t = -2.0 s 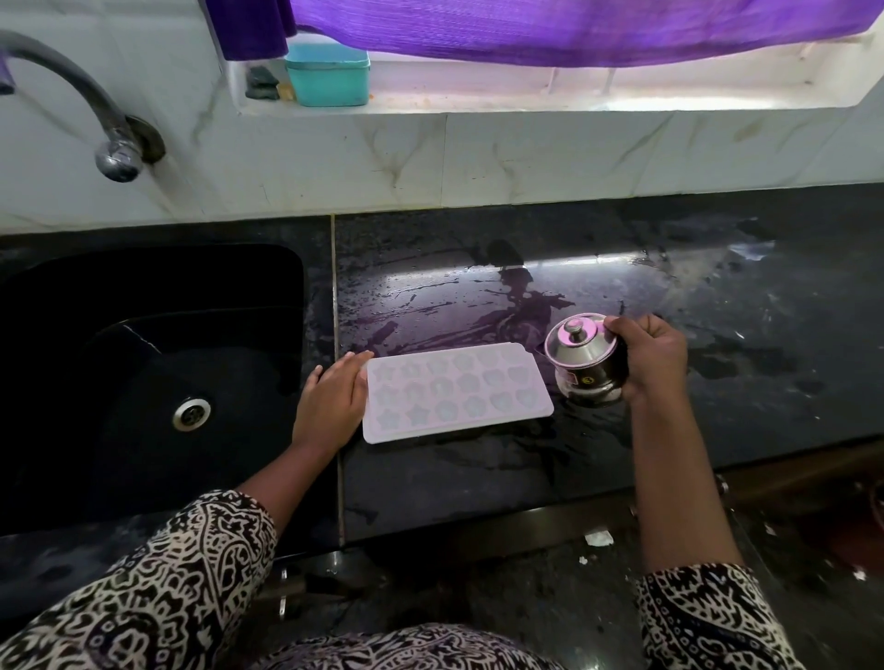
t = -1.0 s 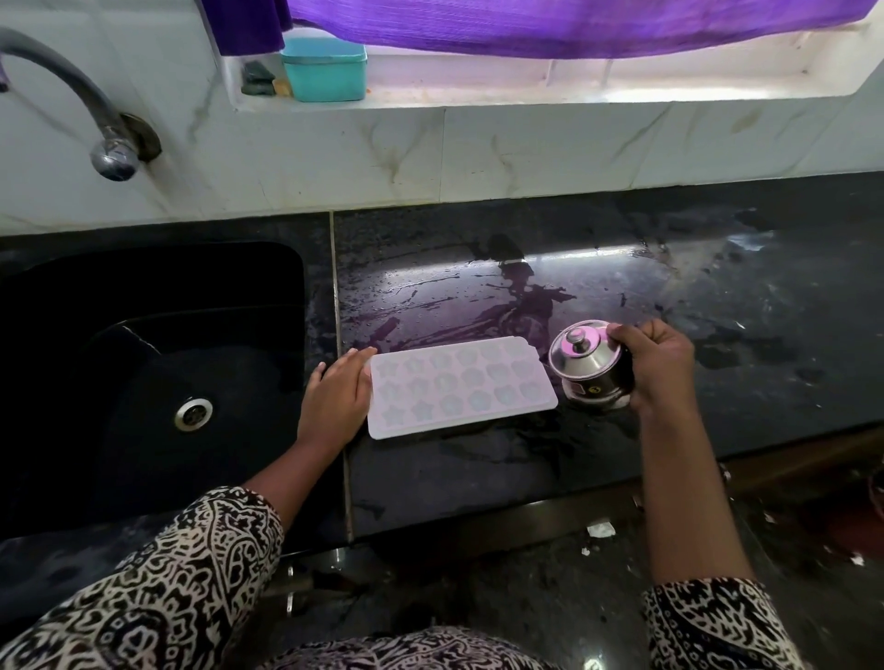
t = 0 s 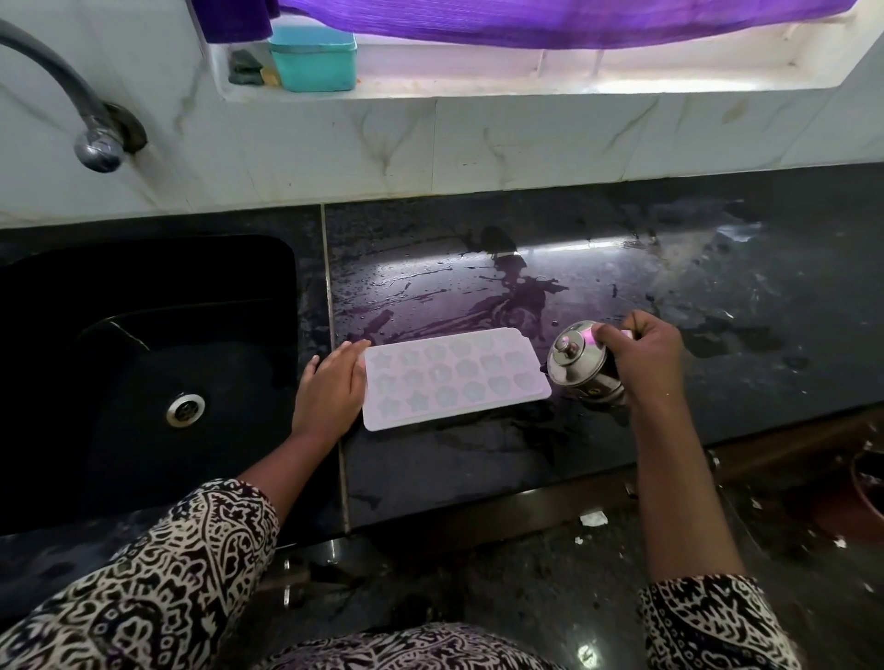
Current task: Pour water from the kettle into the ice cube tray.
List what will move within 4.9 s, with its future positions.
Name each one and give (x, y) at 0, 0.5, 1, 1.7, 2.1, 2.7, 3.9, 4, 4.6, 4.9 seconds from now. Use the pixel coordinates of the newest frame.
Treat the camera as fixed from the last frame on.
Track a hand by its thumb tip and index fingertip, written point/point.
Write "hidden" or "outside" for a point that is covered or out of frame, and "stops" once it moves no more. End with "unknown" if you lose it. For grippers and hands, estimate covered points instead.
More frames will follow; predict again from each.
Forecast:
small steel kettle: (586, 363) (589, 361) (587, 360) (563, 362) (565, 359) (569, 357) (556, 357) (549, 359) (529, 360) (531, 360)
right hand: (595, 331)/(621, 342) (599, 329)/(626, 340) (598, 324)/(625, 336) (572, 323)/(602, 335) (570, 322)/(606, 334) (574, 322)/(603, 333) (569, 320)/(603, 332) (560, 321)/(593, 333) (530, 324)/(558, 335) (532, 327)/(557, 336)

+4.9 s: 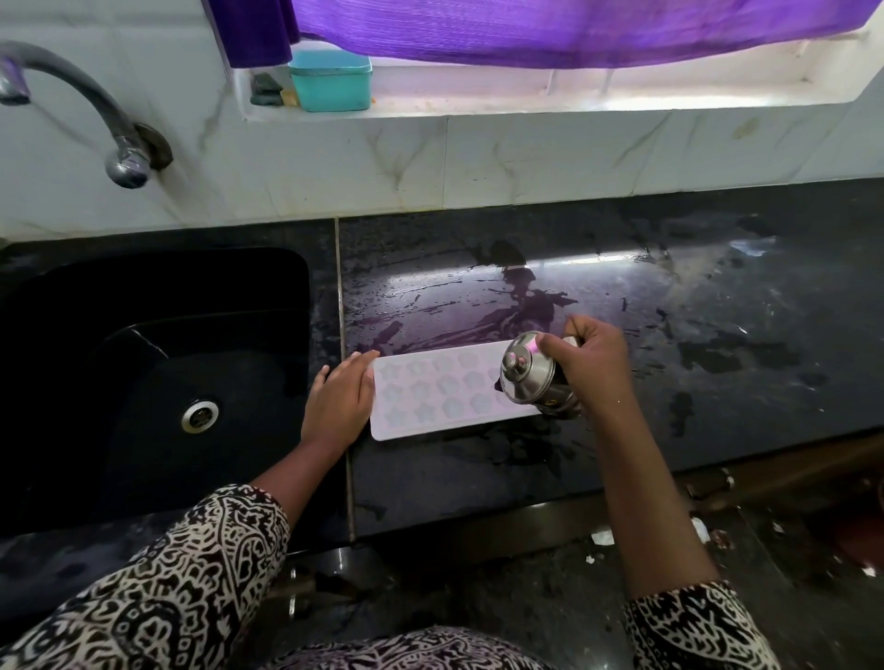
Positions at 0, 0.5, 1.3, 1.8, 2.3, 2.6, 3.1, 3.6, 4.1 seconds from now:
small steel kettle: (537, 373) (537, 370) (538, 368) (535, 367) (505, 371) stops
right hand: (538, 340)/(563, 349) (539, 336)/(567, 348) (542, 333)/(572, 345) (547, 329)/(579, 341) (505, 334)/(534, 344) (501, 335)/(529, 347) (506, 334)/(534, 346) stops

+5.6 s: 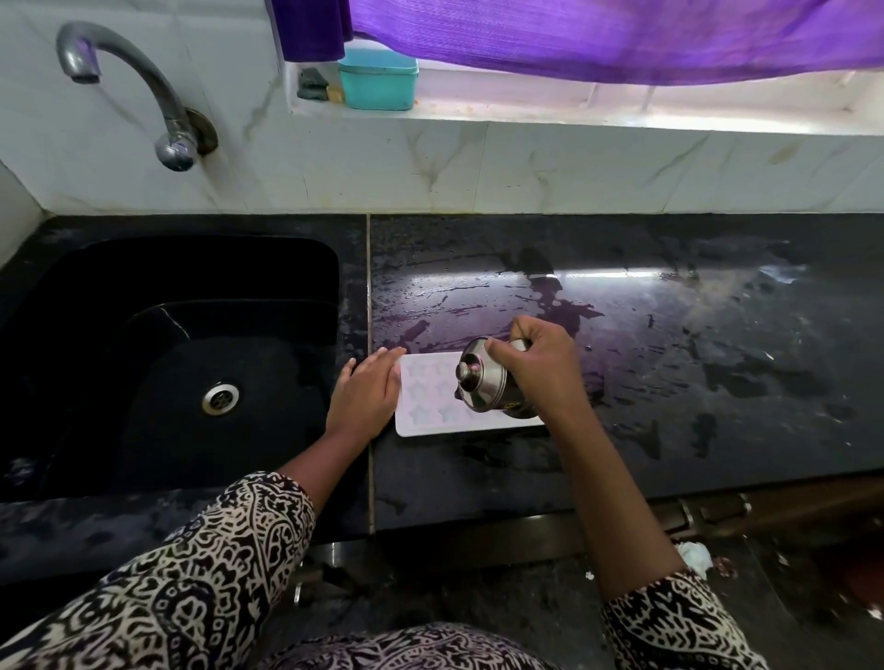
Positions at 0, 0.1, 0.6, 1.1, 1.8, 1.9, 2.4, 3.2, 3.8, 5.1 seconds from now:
small steel kettle: (495, 377) (495, 377) (501, 377) (500, 378) (484, 374) (479, 374) (467, 373) (467, 371) (469, 369) (461, 304)
right hand: (492, 340)/(519, 353) (494, 340)/(520, 353) (498, 337)/(525, 354) (498, 339)/(524, 356) (494, 338)/(523, 347) (485, 340)/(516, 349) (464, 336)/(497, 346) (464, 331)/(492, 344) (469, 327)/(497, 343) (484, 276)/(498, 285)

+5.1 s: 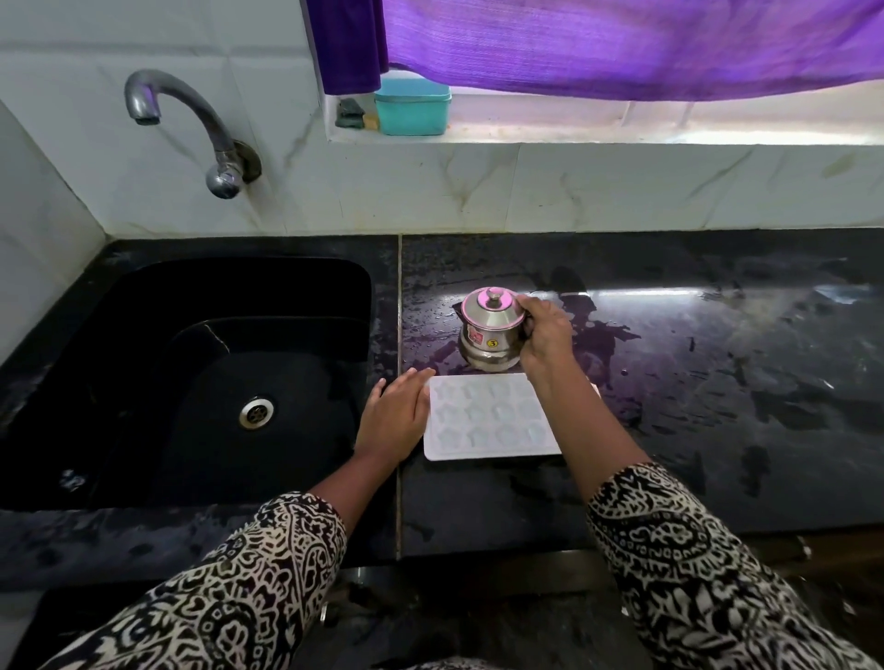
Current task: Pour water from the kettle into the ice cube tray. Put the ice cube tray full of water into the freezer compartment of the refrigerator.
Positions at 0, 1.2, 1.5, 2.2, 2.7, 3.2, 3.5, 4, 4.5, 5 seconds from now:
white ice cube tray: (508, 414) (508, 414) (508, 414) (514, 417) (528, 413) (569, 445) (580, 488) (585, 637) outside outside
left hand: (423, 387)/(429, 368) (423, 386)/(430, 367) (427, 389)/(426, 366) (422, 420)/(428, 408) (433, 410)/(441, 399) (466, 415)/(478, 405) (474, 432)/(489, 425) (485, 514)/(504, 511) outside outside
right hand: (514, 299)/(529, 309) (505, 292)/(519, 308) (551, 305)/(555, 315) (603, 416)/(597, 409) (624, 420)/(619, 411) (684, 477)/(680, 465) (708, 556)/(707, 544) outside outside unknown

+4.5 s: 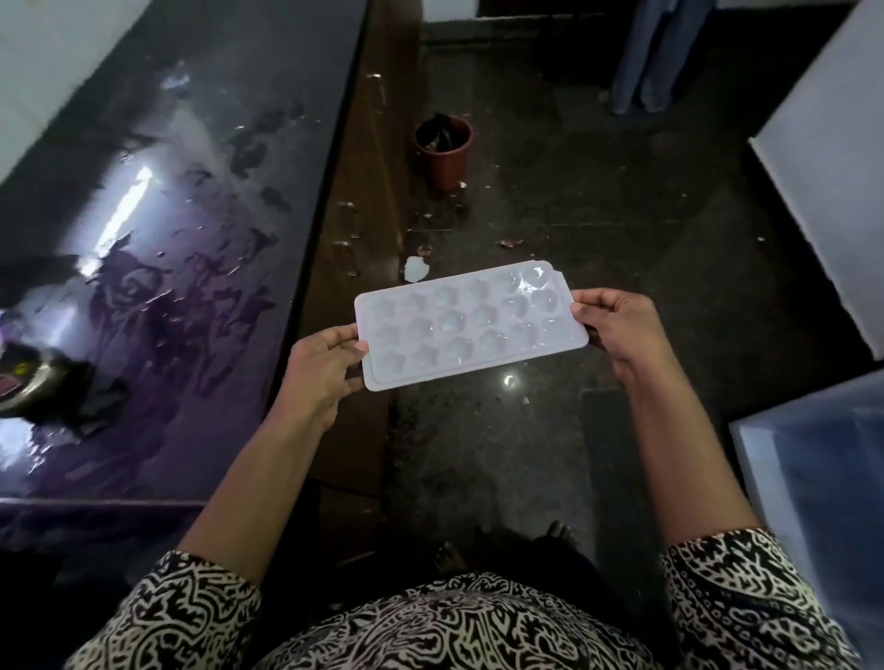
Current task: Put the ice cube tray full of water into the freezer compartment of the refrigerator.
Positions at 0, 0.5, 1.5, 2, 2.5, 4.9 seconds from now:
white ice cube tray: (470, 325) (664, 315) outside outside outside outside
left hand: (361, 341)/(368, 327) (549, 298)/(552, 286) outside outside outside outside
right hand: (572, 309)/(566, 298) (777, 336)/(771, 324) outside outside outside outside

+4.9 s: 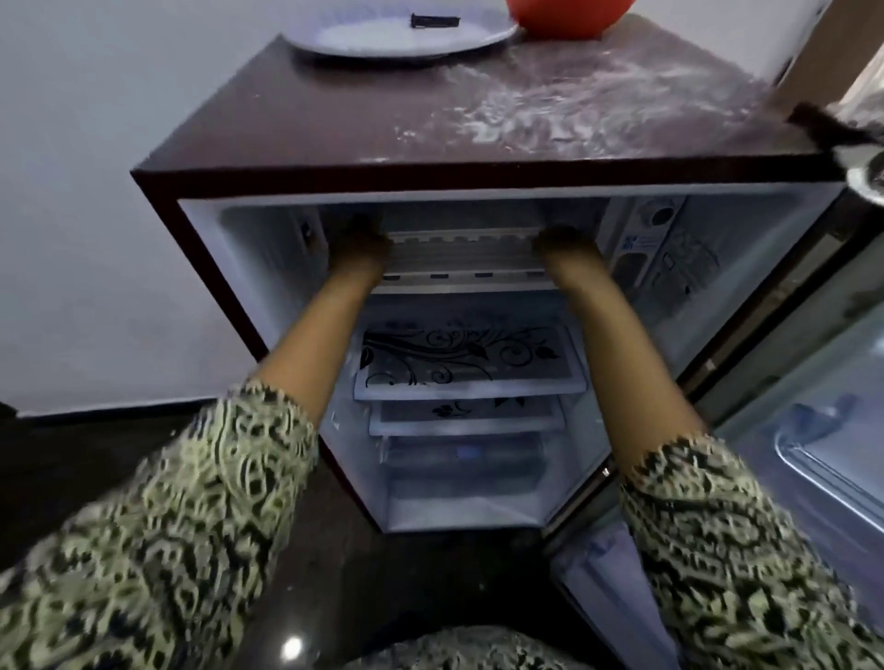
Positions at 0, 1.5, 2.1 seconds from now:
maroon refrigerator door: (794, 442) (794, 442) (599, 367)
left hand: (377, 232)/(369, 232) outside unknown

